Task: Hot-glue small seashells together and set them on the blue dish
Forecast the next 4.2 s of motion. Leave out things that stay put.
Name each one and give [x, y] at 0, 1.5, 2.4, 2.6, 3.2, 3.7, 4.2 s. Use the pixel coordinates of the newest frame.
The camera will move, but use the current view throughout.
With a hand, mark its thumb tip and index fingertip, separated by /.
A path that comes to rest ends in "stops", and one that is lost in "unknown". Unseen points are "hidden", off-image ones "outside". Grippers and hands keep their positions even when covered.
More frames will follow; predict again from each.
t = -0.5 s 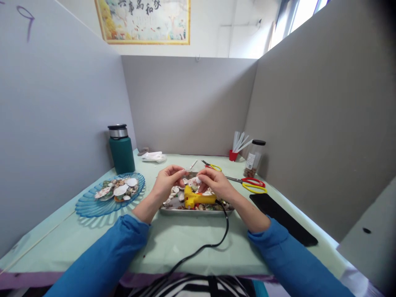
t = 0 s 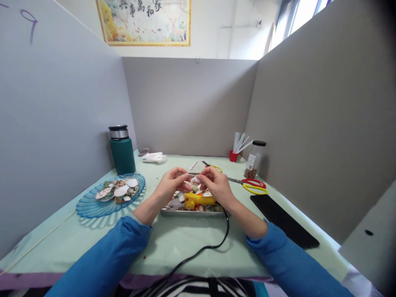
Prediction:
right hand: [198, 176]/[201, 178] [195, 181]/[195, 185] [195, 181]/[195, 184] [195, 181]/[195, 184] [195, 183]/[196, 187] stops

